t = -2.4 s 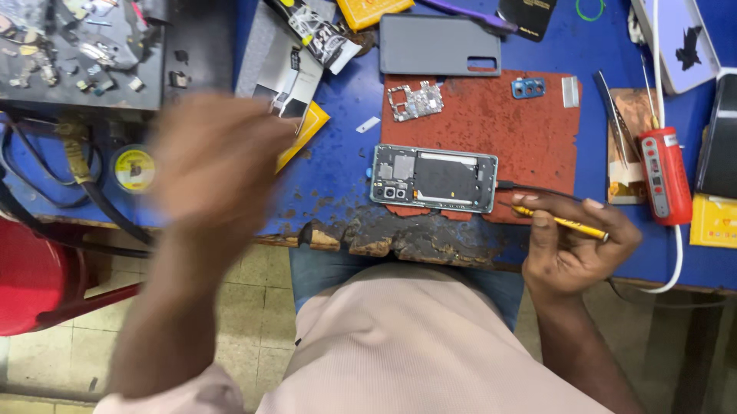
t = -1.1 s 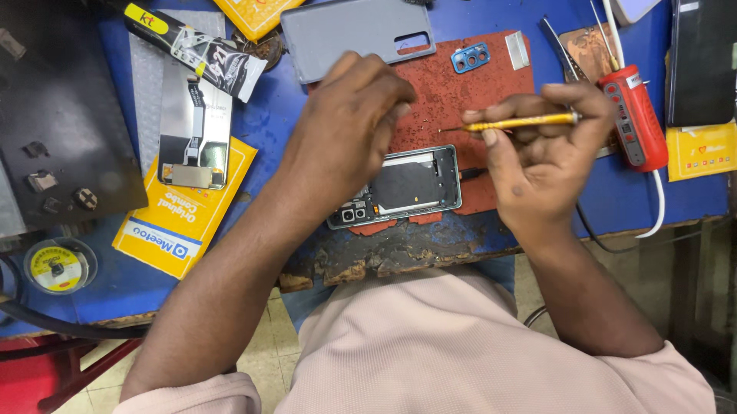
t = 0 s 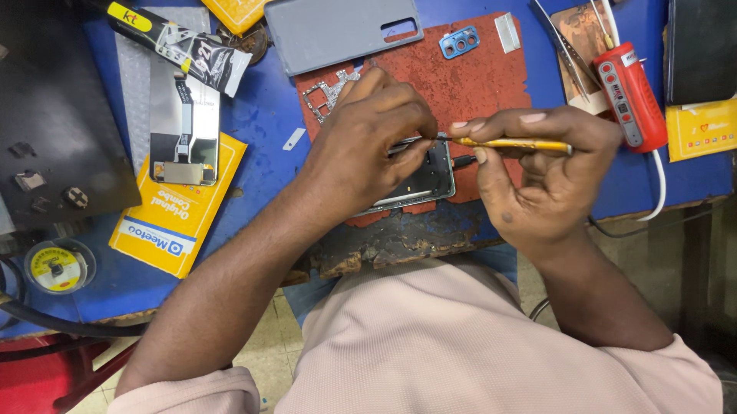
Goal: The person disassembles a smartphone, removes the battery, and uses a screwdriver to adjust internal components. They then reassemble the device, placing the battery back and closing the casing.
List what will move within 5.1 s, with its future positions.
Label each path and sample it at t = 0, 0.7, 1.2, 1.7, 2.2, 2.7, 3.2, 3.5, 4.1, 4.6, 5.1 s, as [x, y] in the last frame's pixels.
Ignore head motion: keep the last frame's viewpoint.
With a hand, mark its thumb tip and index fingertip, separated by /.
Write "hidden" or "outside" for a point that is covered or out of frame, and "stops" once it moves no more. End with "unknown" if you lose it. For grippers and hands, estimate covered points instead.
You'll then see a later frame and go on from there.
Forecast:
gold precision screwdriver: [511, 144] [512, 139] [509, 173] [465, 199] hidden hidden hidden [505, 148] [489, 105] [515, 110] [505, 132]
left hand: [429, 152]/[426, 136] [432, 164]/[428, 146] [418, 178]/[431, 139] [418, 177]/[429, 151] [414, 180]/[426, 142] [413, 181]/[422, 134] [413, 179]/[420, 129] [410, 158]/[416, 118] [387, 94]/[389, 81] [428, 145]/[416, 128] [432, 160]/[422, 130]
right hand: [481, 147]/[530, 122] [487, 146]/[540, 115] [488, 177]/[520, 155] [462, 206]/[480, 190] [454, 210]/[473, 200] [452, 215]/[463, 200] [446, 214]/[454, 195] [469, 155]/[503, 120] [462, 112]/[503, 85] [484, 117]/[548, 80] [472, 137]/[527, 107]

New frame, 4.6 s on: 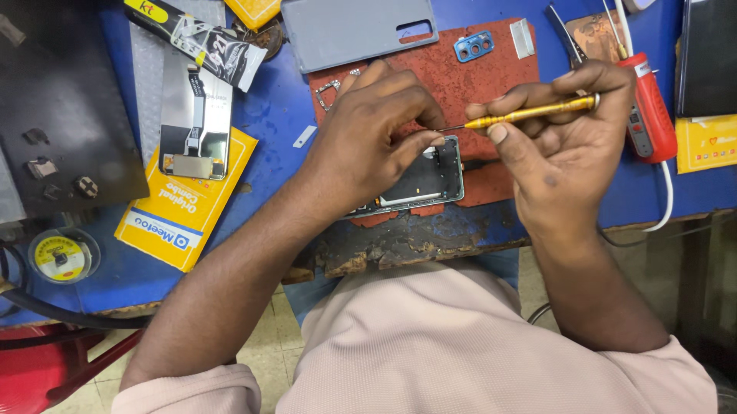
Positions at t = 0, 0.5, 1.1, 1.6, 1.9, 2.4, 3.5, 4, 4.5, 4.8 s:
gold precision screwdriver: [527, 114] [518, 135] [496, 136] [485, 141] [480, 140] [486, 140] [487, 129] [482, 137] stops
left hand: [439, 146]/[428, 129] [442, 161]/[434, 130] [425, 175]/[423, 133] [425, 175]/[421, 138] [425, 172]/[420, 139] stops
right hand: [497, 120]/[562, 84] [484, 139]/[541, 111] [470, 142]/[500, 115] [461, 141]/[481, 125] [461, 140]/[477, 120] [456, 139]/[481, 112] [460, 135]/[483, 113] [462, 143]/[477, 120] stops

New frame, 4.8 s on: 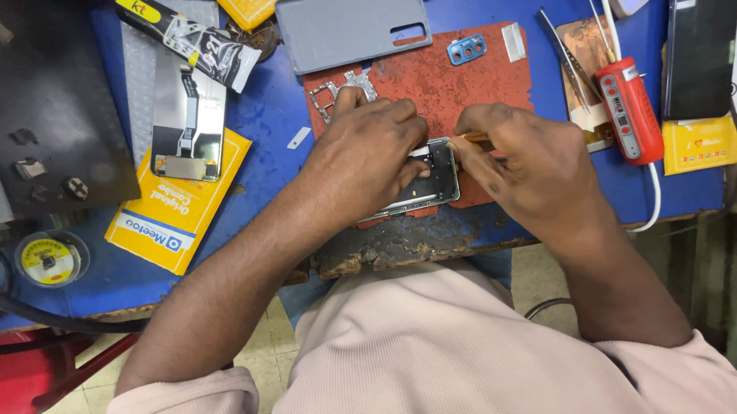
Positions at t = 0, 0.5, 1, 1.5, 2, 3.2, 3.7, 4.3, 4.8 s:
gold precision screwdriver: [477, 137] [541, 119] [485, 98] [513, 112] [522, 120] [387, 226] hidden hidden [330, 237]
left hand: [423, 176]/[416, 145] [424, 174]/[417, 146] [393, 87]/[383, 84] [418, 134]/[420, 107] [434, 146]/[424, 129] [317, 49]/[319, 32] unknown
right hand: [453, 145]/[469, 120] [508, 115]/[563, 91] [467, 107]/[497, 71] [486, 116]/[539, 95] [491, 123]/[551, 108] [375, 230]/[386, 215] [352, 241]/[355, 234] [335, 260]/[323, 239] [342, 247]/[338, 238]

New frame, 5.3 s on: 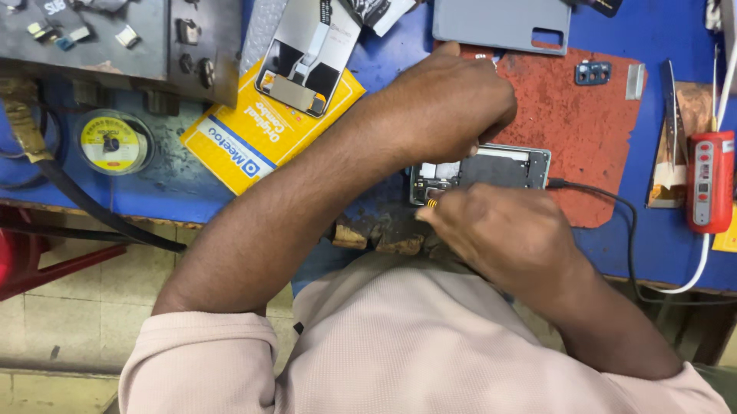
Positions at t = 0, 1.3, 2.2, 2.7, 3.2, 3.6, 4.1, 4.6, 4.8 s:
gold precision screwdriver: [434, 204] [613, 138] [676, 133] [671, 140] [645, 143] [579, 161] [467, 173] [451, 169] hidden
left hand: [466, 135]/[475, 140] [483, 124]/[485, 122] [547, 127]/[562, 94] [549, 143]/[544, 125] [541, 134]/[534, 115] [543, 25]/[539, 8] outside/[455, 22] outside/[459, 18] outside/[457, 25]
right hand: [431, 221]/[448, 214] [550, 144]/[602, 129] [631, 128]/[714, 123] [624, 135]/[706, 136] [599, 138]/[681, 143] [536, 164]/[602, 144] [458, 185]/[481, 178] [447, 182]/[495, 150] [442, 176]/[462, 150]

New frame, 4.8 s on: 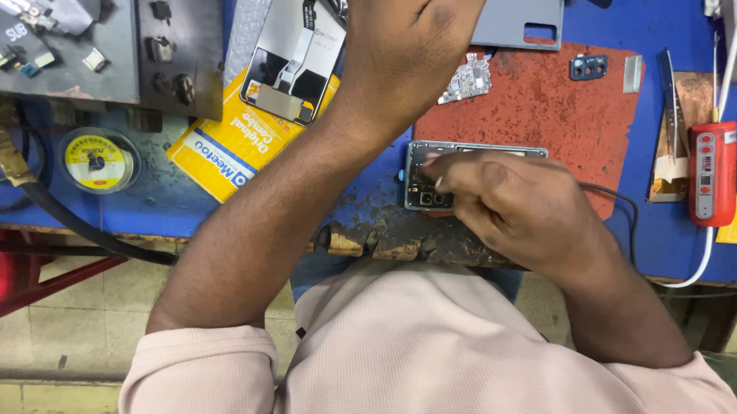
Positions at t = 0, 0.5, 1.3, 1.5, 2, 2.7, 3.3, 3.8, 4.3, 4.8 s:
gold precision screwdriver: hidden hidden hidden [665, 117] [616, 148] [620, 144] hidden hidden hidden hidden
smartphone with open back and printed screen film: [476, 175] [476, 175] [476, 175] [476, 175] [476, 175] [469, 186] [566, 75] [562, 51] [563, 59] [612, 23]
left hand: outside/[452, 16] outside/[456, 12] outside/[458, 13] outside/[455, 1] outside outside outside [572, 48]/[578, 4] outside outside/[617, 24]
right hand: [442, 177]/[461, 152] [441, 177]/[460, 166] [429, 178]/[430, 155] [606, 104]/[655, 89] [603, 151]/[607, 146] [488, 218]/[496, 166] [584, 128]/[606, 88] [608, 113]/[641, 24] [593, 125]/[613, 32] [636, 95]/outside

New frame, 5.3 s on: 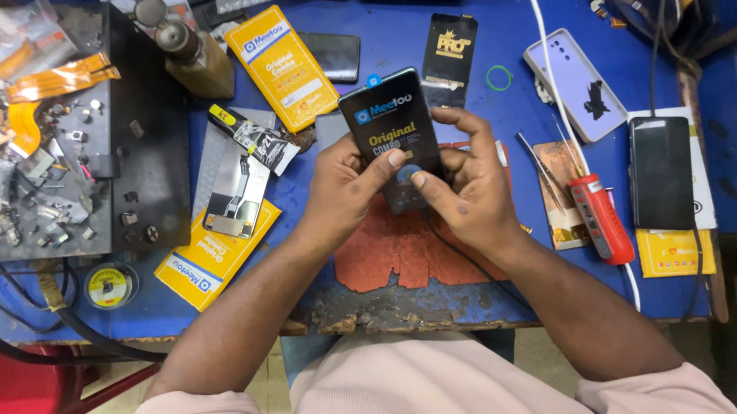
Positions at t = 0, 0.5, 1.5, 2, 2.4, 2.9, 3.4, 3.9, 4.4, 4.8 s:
smartphone with open back and printed screen film: [394, 141] [389, 139] [390, 137] [388, 140] [392, 138] [373, 160] [371, 164] [401, 129] [424, 118] [410, 126]
left hand: [398, 155]/[402, 143] [394, 154]/[399, 142] [394, 156]/[398, 144] [374, 142]/[394, 147] [400, 159]/[401, 144] [362, 130]/[370, 148] [387, 149]/[352, 106] [373, 133]/[385, 124] [428, 196]/[415, 144] [410, 167]/[398, 132]
right hand: [418, 178]/[442, 113] [419, 173]/[438, 126] [420, 175]/[443, 126] [415, 188]/[423, 119] [417, 193]/[418, 118] [406, 211]/[400, 134] [406, 212]/[399, 139] [422, 185]/[431, 102] [435, 170]/[450, 88] [428, 181]/[438, 98]

